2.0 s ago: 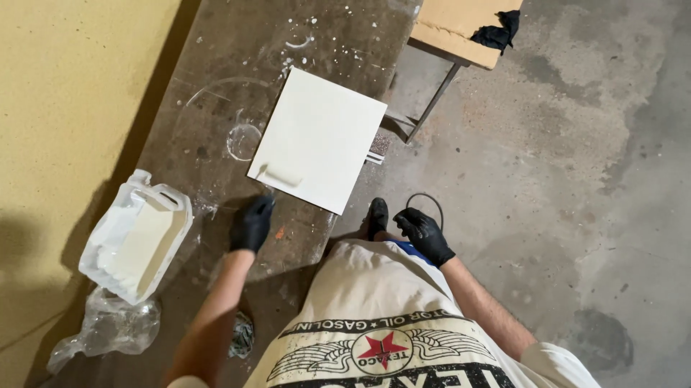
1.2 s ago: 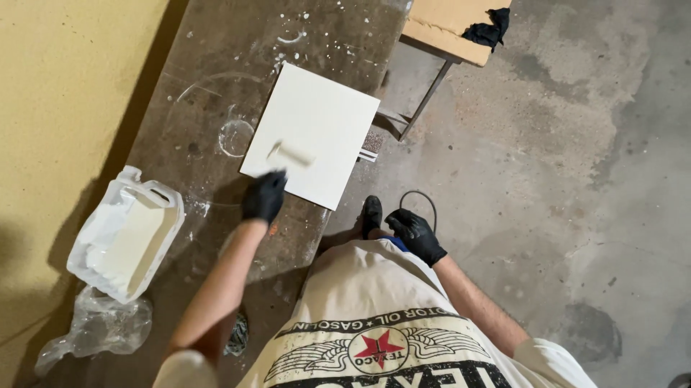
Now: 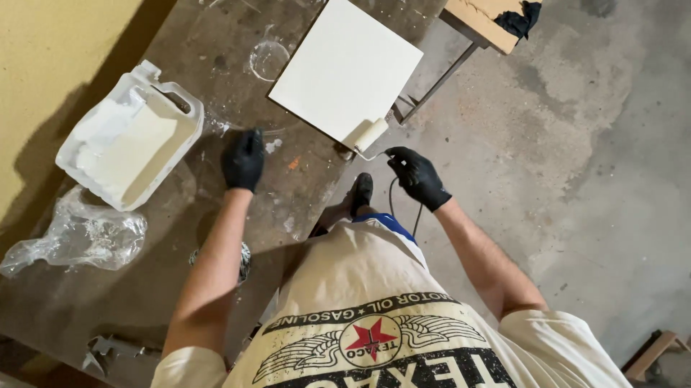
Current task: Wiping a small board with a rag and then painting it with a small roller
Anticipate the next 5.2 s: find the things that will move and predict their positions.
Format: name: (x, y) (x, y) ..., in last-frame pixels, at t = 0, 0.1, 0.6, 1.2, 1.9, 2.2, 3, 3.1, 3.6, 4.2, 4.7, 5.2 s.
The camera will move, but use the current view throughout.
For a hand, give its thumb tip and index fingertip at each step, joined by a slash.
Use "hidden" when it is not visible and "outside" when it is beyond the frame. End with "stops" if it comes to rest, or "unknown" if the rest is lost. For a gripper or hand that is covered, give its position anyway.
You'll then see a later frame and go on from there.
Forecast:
small paint roller: (369, 136) (365, 135) (336, 118) (353, 139) (284, 96) (298, 102) (363, 141) (372, 154) (365, 136) (284, 96) (389, 95) (403, 31)
left hand: (259, 135)/(259, 136) (250, 125)/(251, 127) (246, 126)/(249, 135) (243, 127)/(247, 137) (245, 128)/(249, 133) (245, 128)/(251, 133) (244, 128)/(248, 135) (244, 129)/(247, 135) (244, 128)/(248, 136) (244, 129)/(247, 138) (250, 115)/(252, 123) (259, 88)/(261, 100)
right hand: (386, 160)/(384, 148) (382, 155)/(379, 145) (358, 137)/(353, 128) (372, 159)/(367, 148) (316, 123)/(309, 107) (320, 125)/(315, 115) (388, 166)/(383, 162) (394, 166)/(391, 162) (387, 155)/(380, 146) (311, 118)/(304, 108) (404, 130)/(406, 117) (427, 47)/(425, 45)

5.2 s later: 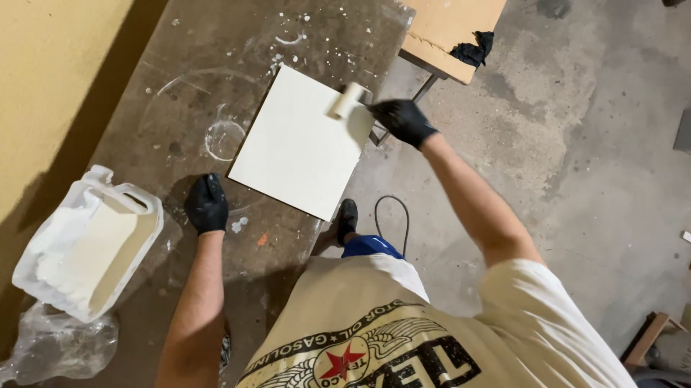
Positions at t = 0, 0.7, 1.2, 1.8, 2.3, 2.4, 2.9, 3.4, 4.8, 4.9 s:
small paint roller: (349, 101) (340, 100) (299, 82) (324, 92) (375, 114) (364, 111) (377, 120) (318, 92) (315, 222) (324, 203)
left hand: (210, 175)/(214, 184) (208, 177)/(212, 185) (209, 176)/(213, 184) (210, 175)/(213, 180) (210, 175)/(214, 182) (210, 174)/(214, 182) (208, 176)/(212, 185) (211, 178)/(215, 187) (300, 251)/(304, 236) (312, 232)/(316, 216)
right hand: (374, 115)/(373, 113) (369, 115)/(365, 109) (331, 98)/(329, 88) (351, 104)/(348, 99) (395, 129)/(392, 123) (392, 127)/(390, 121) (397, 134)/(395, 129) (347, 107)/(343, 100) (376, 276)/(371, 272) (385, 266)/(380, 262)

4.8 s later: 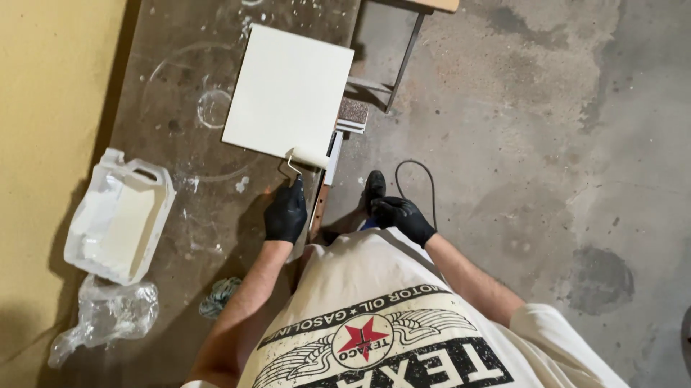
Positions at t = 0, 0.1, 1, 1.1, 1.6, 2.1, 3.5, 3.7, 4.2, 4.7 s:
small paint roller: (308, 160) (313, 141) (317, 121) (326, 84) (306, 146) (325, 52) (293, 62) (295, 51) (273, 99) (255, 134)
left hand: (299, 190)/(300, 174) (309, 171)/(309, 155) (312, 153)/(311, 136) (320, 113)/(321, 100) (300, 178)/(300, 159) (318, 79)/(318, 69) (286, 86)/(288, 79) (285, 75)/(287, 67) (270, 130)/(268, 115) (247, 161)/(248, 150)
right hand: (377, 200)/(374, 201) (387, 192)/(382, 192) (396, 182)/(390, 185) (398, 186)/(391, 188) (395, 182)/(389, 184) (399, 185)/(393, 187) (394, 180)/(389, 182) (399, 182)/(393, 185) (387, 178)/(382, 181) (386, 179)/(381, 181)

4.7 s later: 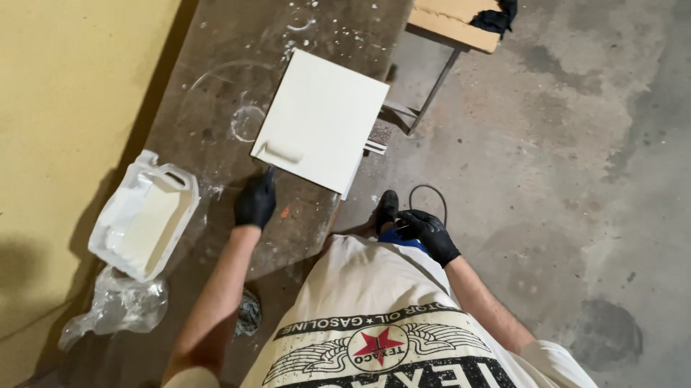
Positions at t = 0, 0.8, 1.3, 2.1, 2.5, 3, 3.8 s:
small paint roller: (282, 152) (269, 156) (289, 58) (290, 57) (258, 143) (336, 182) (329, 172)
left hand: (271, 177)/(273, 165) (264, 191)/(258, 168) (276, 81)/(273, 88) (280, 74)/(278, 79) (249, 169)/(251, 158) (326, 222)/(325, 207) (227, 182)/(238, 185)
right hand: (405, 214)/(399, 215) (400, 213)/(393, 215) (410, 218)/(404, 219) (413, 215)/(407, 216) (394, 215)/(389, 216) (321, 225)/(317, 218) (352, 182)/(348, 176)

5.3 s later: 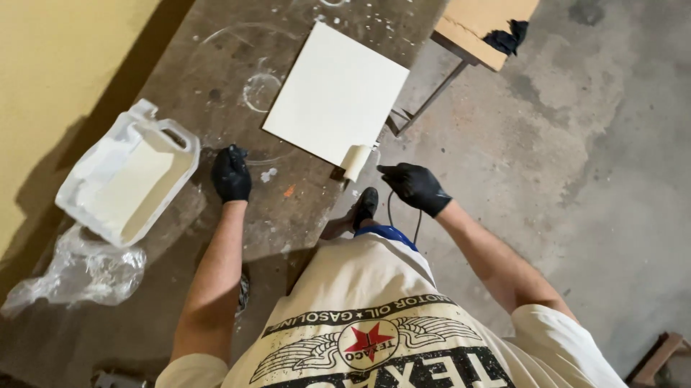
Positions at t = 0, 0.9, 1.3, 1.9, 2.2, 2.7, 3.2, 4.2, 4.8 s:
small paint roller: (358, 162) (344, 131) (379, 123) (343, 104) (393, 112) (297, 59) (403, 99) (407, 86) (312, 21)
left hand: (232, 149)/(243, 157) (232, 149)/(244, 158) (247, 127)/(256, 139) stops
right hand: (382, 177)/(378, 167) (370, 145)/(366, 139) (402, 136)/(402, 132) (367, 117)/(365, 111) (416, 128)/(415, 123) (321, 74)/(321, 69) (426, 118)/(423, 111) (431, 100)/(428, 94) (339, 33)/(337, 29)

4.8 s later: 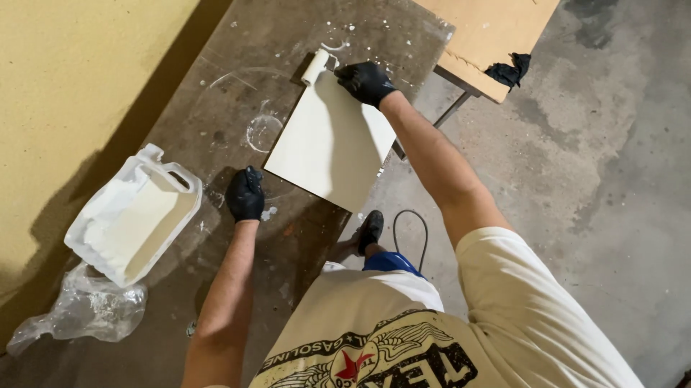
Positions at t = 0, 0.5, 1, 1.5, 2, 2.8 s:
small paint roller: (316, 68) (425, 121) (424, 149) (408, 115) (397, 146) (90, 330)
left hand: (249, 168)/(259, 177) (249, 169)/(259, 180) (262, 182)/(268, 191) (300, 232)/(311, 237) (308, 236)/(318, 238) (156, 342)/(158, 340)
right hand: (342, 79)/(341, 75) (445, 141)/(444, 133) (420, 180)/(420, 173) (394, 140)/(394, 140) (388, 170)/(390, 170) (231, 335)/(223, 320)

